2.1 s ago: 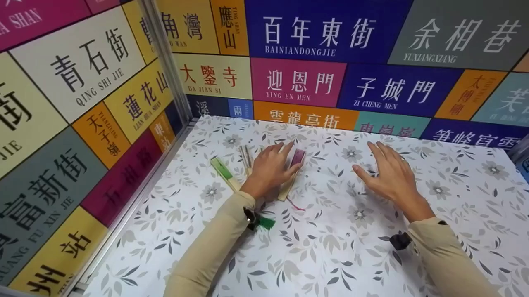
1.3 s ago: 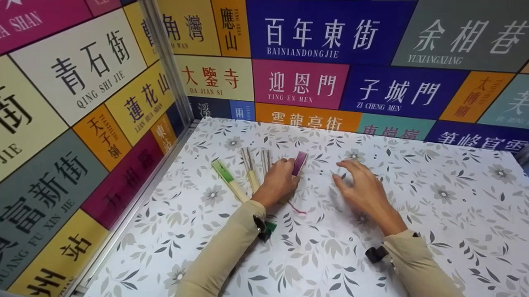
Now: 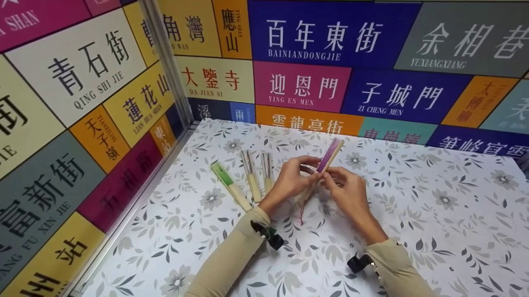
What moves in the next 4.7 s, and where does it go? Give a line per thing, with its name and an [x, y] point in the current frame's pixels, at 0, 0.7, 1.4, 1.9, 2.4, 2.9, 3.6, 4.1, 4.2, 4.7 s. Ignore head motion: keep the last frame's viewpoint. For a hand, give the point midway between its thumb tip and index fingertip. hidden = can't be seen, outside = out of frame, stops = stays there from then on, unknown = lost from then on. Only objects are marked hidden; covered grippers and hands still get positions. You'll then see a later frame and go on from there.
purple folding fan: [322, 167] [324, 170] [325, 167] [326, 166] [327, 163] [327, 161] [328, 157] [329, 154] stops
left hand: [325, 164] [326, 164] [324, 165] [321, 163] [321, 162] [319, 159] [317, 157] [314, 154] stops
right hand: [328, 168] [331, 167] [335, 166] [337, 165] [339, 163] [343, 162] [347, 161] [351, 160] stops

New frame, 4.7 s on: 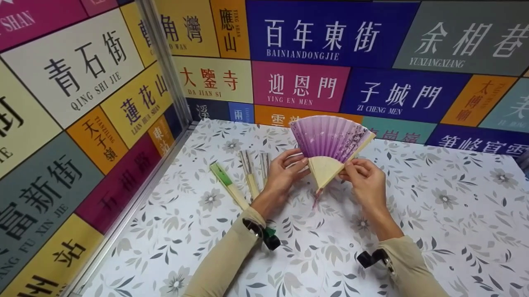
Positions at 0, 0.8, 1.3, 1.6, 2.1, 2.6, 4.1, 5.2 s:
purple folding fan: [328, 150] [328, 146] [328, 144] [328, 143] [327, 139] [327, 136] [324, 130] [322, 128]
left hand: [310, 152] [307, 149] [305, 149] [304, 148] [301, 148] [300, 147] [292, 145] [288, 145]
right hand: [352, 159] [354, 158] [357, 158] stops

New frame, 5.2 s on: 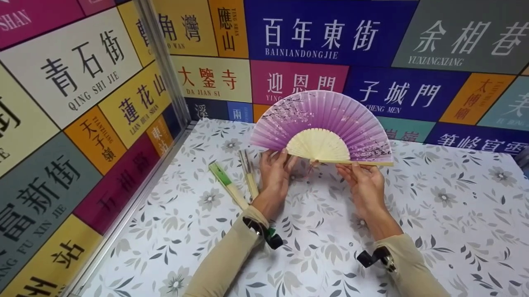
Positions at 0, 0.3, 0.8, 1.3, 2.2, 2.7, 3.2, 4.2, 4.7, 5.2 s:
purple folding fan: [321, 127] [323, 130] [348, 139] [378, 148] [429, 169] [441, 171] [448, 173] stops
left hand: [287, 144] [291, 146] [315, 150] [341, 156] [390, 159] [395, 155] [393, 149] [352, 139] [334, 141] [307, 145]
right hand: [359, 156] [363, 157] [385, 165] [411, 174] [462, 192] [475, 193] [482, 189] [468, 179] [413, 166] [381, 164]

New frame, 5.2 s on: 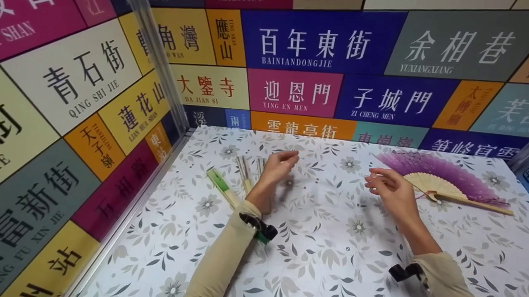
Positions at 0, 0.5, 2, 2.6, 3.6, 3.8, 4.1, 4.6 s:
white floral folding fan: [261, 170] [265, 188] [315, 167] [337, 157] [339, 157] [339, 156] stops
left hand: [304, 151] [273, 163] [320, 147] [336, 159] stops
right hand: [376, 169] [355, 171] [324, 172] [341, 166] [343, 166] [344, 166] stops

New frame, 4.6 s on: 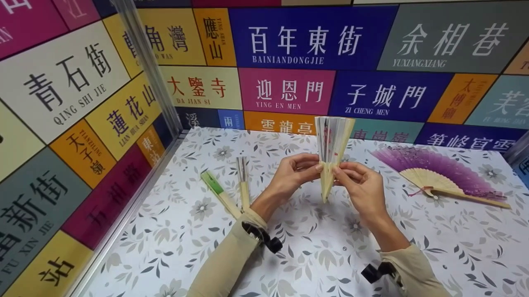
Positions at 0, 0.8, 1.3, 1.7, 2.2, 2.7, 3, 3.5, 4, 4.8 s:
white floral folding fan: [331, 156] [333, 153] [335, 148] [336, 146] [335, 141] [335, 136] [334, 133] [332, 130] [330, 128] [329, 125]
left hand: [327, 160] [324, 156] [321, 154] [319, 152] [315, 148] [312, 145] [308, 143] [303, 141] [300, 139] [299, 139]
right hand: [341, 164] [345, 161] [348, 158] [352, 157] [353, 158] stops

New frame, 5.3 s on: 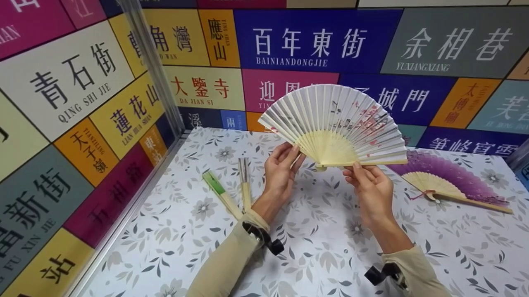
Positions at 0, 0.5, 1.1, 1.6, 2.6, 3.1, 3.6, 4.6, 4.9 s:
white floral folding fan: [332, 126] [331, 126] [331, 131] [340, 148] [352, 172] stops
left hand: [301, 140] [300, 142] [301, 148] [311, 159] [323, 176] [318, 175] [312, 172] [277, 155] [263, 166]
right hand: [359, 160] [360, 160] [360, 163] [369, 174] [383, 187] [382, 187] [377, 188] [356, 175] [342, 174]

